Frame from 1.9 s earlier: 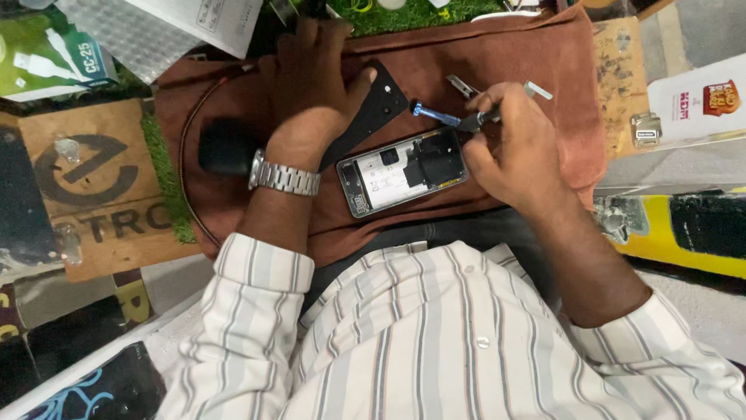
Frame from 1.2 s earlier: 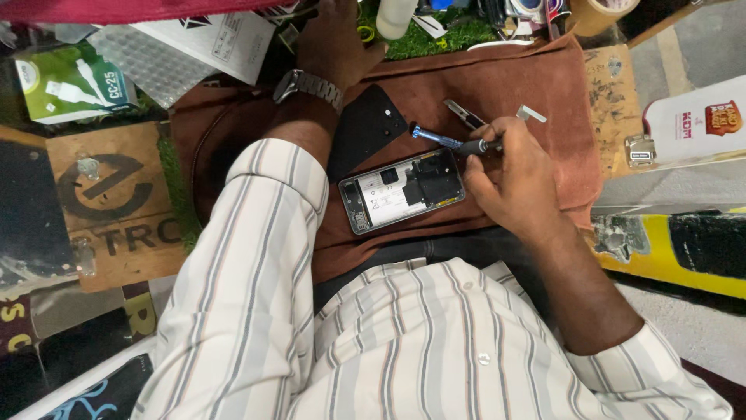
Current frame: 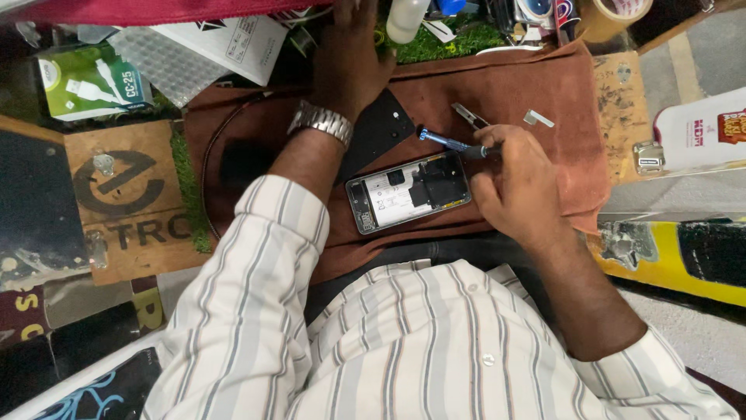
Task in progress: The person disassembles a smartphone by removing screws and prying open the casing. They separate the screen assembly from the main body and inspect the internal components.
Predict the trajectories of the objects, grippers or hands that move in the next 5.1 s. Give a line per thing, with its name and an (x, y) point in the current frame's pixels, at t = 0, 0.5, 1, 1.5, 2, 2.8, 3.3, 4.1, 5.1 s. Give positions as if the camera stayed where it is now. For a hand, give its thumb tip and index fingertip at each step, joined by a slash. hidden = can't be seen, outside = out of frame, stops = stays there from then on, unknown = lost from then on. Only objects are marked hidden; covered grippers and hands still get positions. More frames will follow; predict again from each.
grey precision screwdriver: (480, 152) (488, 151) (495, 158) (504, 174) (477, 180) (453, 175) (454, 177) (495, 180) (489, 166)
left hand: (397, 50)/outside (439, 157)/(440, 137) (439, 173)/(436, 166) (361, 137)/(358, 106) (369, 146)/(365, 124) (432, 190)/(447, 173) (430, 195)/(443, 171) (364, 131)/(366, 123) (372, 138)/(364, 132)
right hand: (485, 170)/(489, 141) (492, 161)/(501, 142) (497, 163)/(522, 147) (501, 177)/(520, 164) (472, 188)/(487, 175) (468, 207)/(459, 183) (479, 203)/(471, 186) (496, 187)/(513, 177) (470, 168)/(491, 150)

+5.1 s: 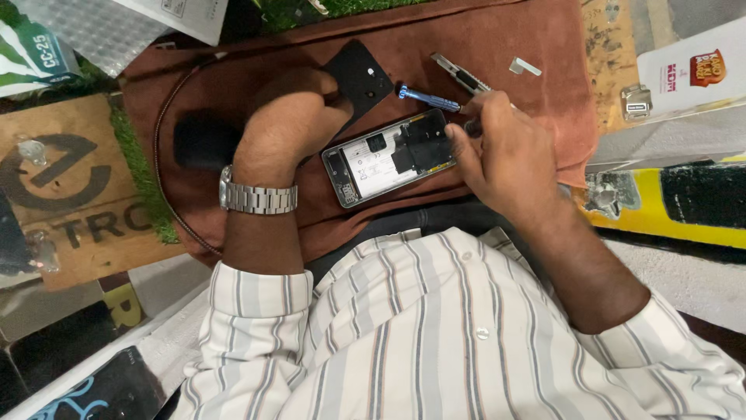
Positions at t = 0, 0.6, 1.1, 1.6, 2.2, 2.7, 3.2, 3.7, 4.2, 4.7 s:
grey precision screwdriver: (473, 127) (474, 137) (478, 145) (496, 151) (488, 160) (479, 159) (480, 152) (477, 155) (481, 153) (493, 149)
left hand: (345, 105)/(336, 99) (364, 108)/(353, 103) (437, 159)/(437, 137) (343, 111)/(335, 98) (332, 115)/(317, 107) (336, 118)/(321, 102) (357, 113)/(338, 100) (430, 169)/(442, 147) (428, 169)/(440, 149) (425, 155)/(423, 146)
right hand: (453, 130)/(475, 109) (477, 148)/(482, 127) (494, 164)/(491, 141) (491, 154)/(511, 143) (465, 155)/(493, 153) (478, 175)/(481, 149) (463, 160)/(481, 149) (488, 170)/(482, 142) (491, 165)/(490, 147) (493, 155)/(509, 147)

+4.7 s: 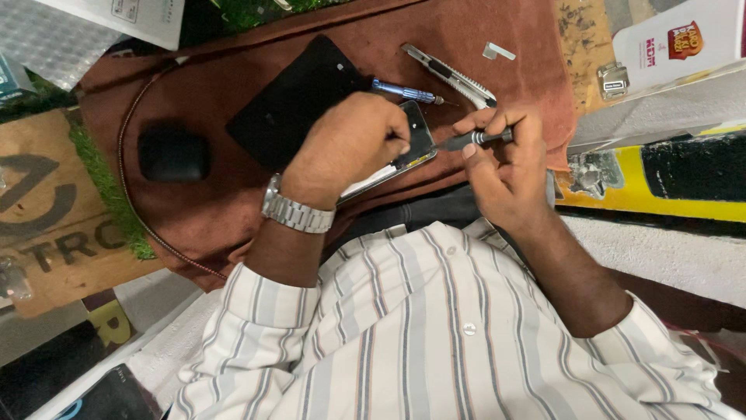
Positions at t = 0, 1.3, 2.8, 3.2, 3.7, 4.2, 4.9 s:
grey precision screwdriver: (473, 139) (456, 149) (448, 158) (448, 159) (459, 164) (464, 153) (461, 154)
left hand: (406, 149)/(404, 140) (333, 111)/(323, 90) (410, 157)/(420, 136) (411, 159)/(421, 140) (410, 156)/(420, 145) (400, 156)/(412, 141) (390, 154)/(392, 149)
right hand: (474, 145)/(489, 136) (432, 156)/(454, 144) (447, 173)/(452, 149) (459, 174)/(455, 151) (473, 180)/(474, 160) (461, 162)/(484, 147) (455, 162)/(480, 147)

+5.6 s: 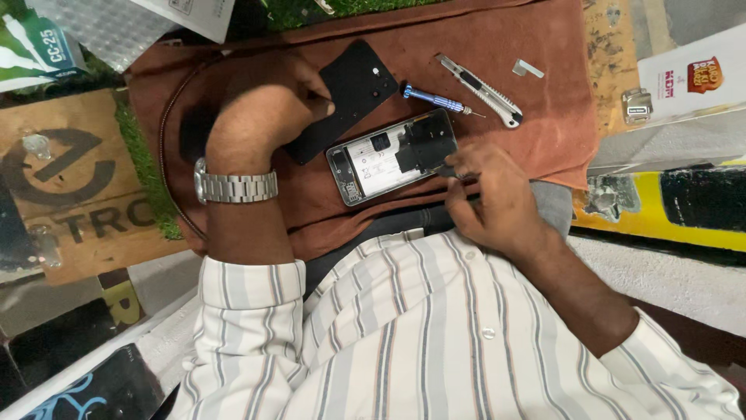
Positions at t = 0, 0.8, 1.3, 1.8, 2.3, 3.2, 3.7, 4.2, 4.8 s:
smartphone with exposed internals: (392, 157) (392, 157) (392, 157) (392, 157) (392, 157) (392, 157) (435, 175) (419, 113) (378, 169)
grey precision screwdriver: (457, 173) (457, 170) (454, 171) (467, 175) (493, 158) (529, 149) (510, 163) (532, 152) (517, 149)
left hand: (330, 110)/(325, 99) (362, 106)/(353, 92) (417, 165)/(432, 149) (417, 174)/(430, 168) (342, 116)/(333, 97) (361, 128)/(342, 110) (395, 180)/(382, 157) (437, 77)/(417, 21) (420, 130)/(404, 87)
right hand: (455, 183)/(463, 170) (444, 184)/(460, 161) (463, 194)/(463, 173) (483, 191)/(484, 174) (488, 162)/(508, 153) (528, 144)/(545, 142) (488, 168)/(495, 142) (511, 149)/(518, 138) (505, 151)/(537, 136)

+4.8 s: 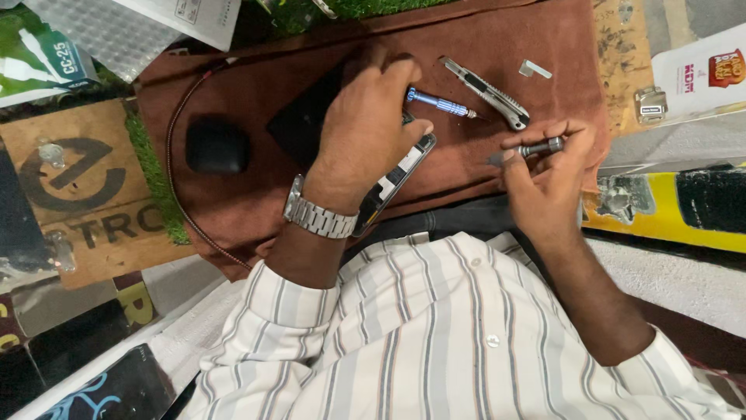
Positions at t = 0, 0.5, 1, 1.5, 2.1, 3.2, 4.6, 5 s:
grey precision screwdriver: (525, 150) (487, 156) (469, 164) (472, 163) (464, 171) (466, 174) (477, 166) (478, 163)
left hand: (426, 133)/(410, 89) (409, 151)/(404, 119) (410, 152)/(405, 116) (408, 149)/(404, 115) (413, 148)/(414, 112) (429, 155)/(437, 128) (342, 120)/(335, 110) (364, 127)/(355, 96)
right hand: (513, 152)/(545, 137) (478, 165)/(506, 146) (463, 172)/(479, 155) (451, 167)/(468, 153) (441, 170)/(464, 166) (465, 186)/(476, 169) (472, 171)/(491, 161) (470, 167)/(489, 158)

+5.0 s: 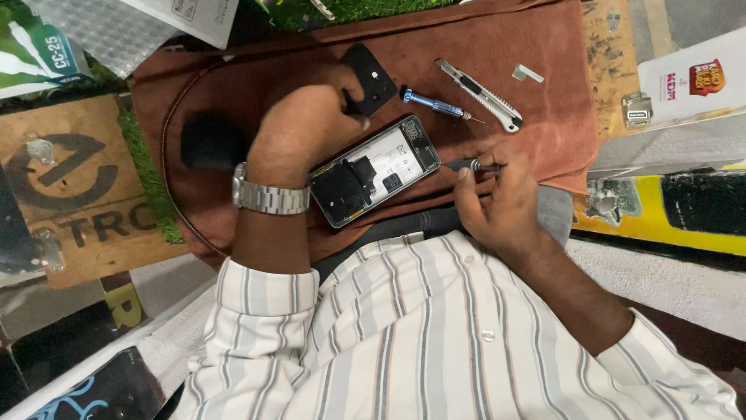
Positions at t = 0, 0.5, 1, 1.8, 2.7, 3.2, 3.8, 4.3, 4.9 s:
grey precision screwdriver: (472, 165) (475, 159) (474, 157) (463, 165) (463, 158) (462, 155) (475, 146) (479, 128) (462, 125)
left hand: (359, 128)/(351, 97) (397, 151)/(400, 118) (402, 155)/(401, 118) (405, 155)/(400, 120) (439, 167)/(436, 145) (425, 163)/(431, 140) (431, 171)/(435, 154) (355, 111)/(350, 103) (352, 94)/(332, 97)
right hand: (464, 169)/(483, 160) (450, 166)/(482, 149) (452, 157)/(478, 147) (472, 185)/(469, 162) (471, 173)/(470, 147) (469, 168)/(469, 140) (478, 167)/(495, 134) (478, 133)/(503, 117) (456, 130)/(475, 114)

